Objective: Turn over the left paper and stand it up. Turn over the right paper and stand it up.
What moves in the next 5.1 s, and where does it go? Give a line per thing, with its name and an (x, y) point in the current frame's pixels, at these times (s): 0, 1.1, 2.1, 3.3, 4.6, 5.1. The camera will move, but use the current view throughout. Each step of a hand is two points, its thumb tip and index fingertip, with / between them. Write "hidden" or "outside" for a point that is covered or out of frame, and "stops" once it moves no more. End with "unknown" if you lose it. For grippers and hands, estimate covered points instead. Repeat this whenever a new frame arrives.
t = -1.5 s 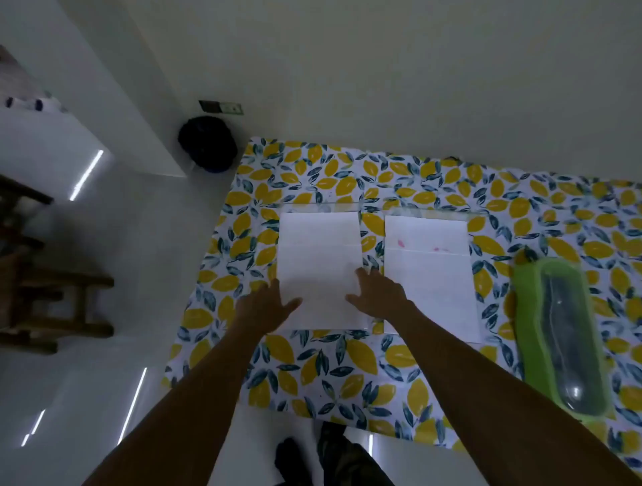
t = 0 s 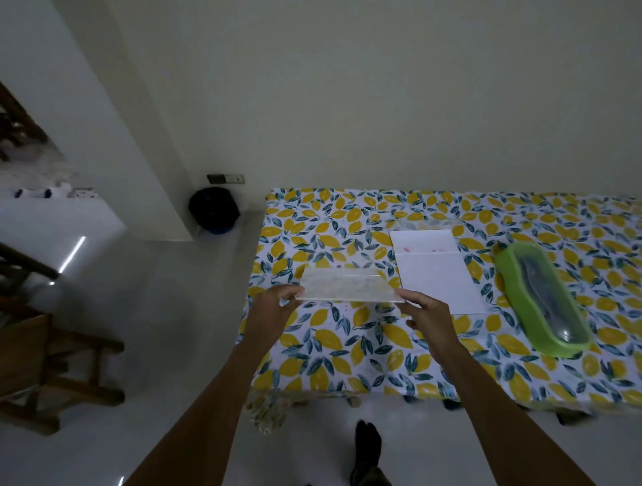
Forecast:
Thai menu in clear stand: (346, 287) (342, 231) stops
Chinese food menu in clear stand: (436, 271) (436, 271) (436, 271) (436, 271) (443, 265) (465, 273)
left hand: (300, 297)/(301, 288) (303, 205)/(302, 204) (311, 225)/(298, 231) (406, 285)/(377, 256) (401, 275)/(404, 265) (428, 279)/(426, 271)
right hand: (398, 301)/(395, 291) (379, 221)/(382, 229) (375, 238)/(382, 246) (446, 288)/(467, 261) (495, 287)/(482, 281) (519, 288)/(511, 277)

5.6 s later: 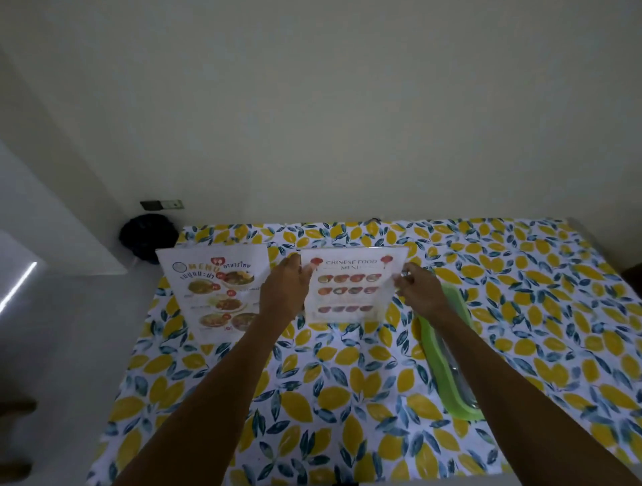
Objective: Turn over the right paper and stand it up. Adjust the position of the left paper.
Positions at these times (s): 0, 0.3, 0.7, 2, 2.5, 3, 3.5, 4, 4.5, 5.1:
Thai menu in clear stand: (221, 296) (221, 296) (221, 296) (221, 296) (228, 293) (200, 238) (196, 192) (202, 198) stops
Chinese food menu in clear stand: (351, 286) (348, 274) stops
left hand: (311, 262)/(298, 274) (309, 272)/(298, 267) (317, 298)/(300, 292) (193, 357)/(173, 344) (197, 321)/(178, 316) (163, 265)/(147, 269) (166, 205)/(158, 212) (168, 213)/(162, 217) (169, 218)/(153, 218) (170, 233)/(148, 222)
right hand: (394, 274)/(398, 277) (390, 262)/(392, 267) (389, 292)/(396, 287) (273, 343)/(288, 321) (270, 316)/(282, 309) (241, 255)/(252, 261) (229, 206)/(237, 211) (230, 211)/(239, 217) (238, 221)/(254, 212) (225, 231)/(244, 213)

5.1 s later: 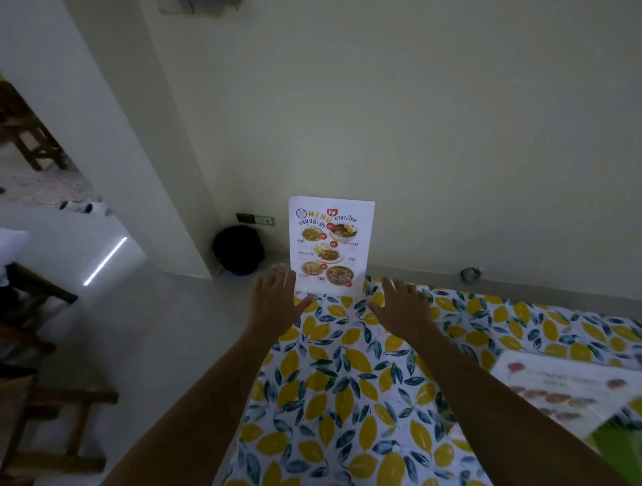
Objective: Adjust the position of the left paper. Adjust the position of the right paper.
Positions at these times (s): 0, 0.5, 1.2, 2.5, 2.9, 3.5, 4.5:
Chinese food menu in clear stand: (557, 396) (557, 396) (557, 396) (541, 408) (607, 382) outside outside
left hand: (312, 296)/(286, 275) (349, 378)/(316, 341) outside/(452, 422) (475, 418)/(461, 412) (526, 387)/(507, 384) outside outside
right hand: (369, 300)/(386, 278) (388, 374)/(403, 332) outside/(606, 480) (585, 438)/(587, 437) outside outside outside

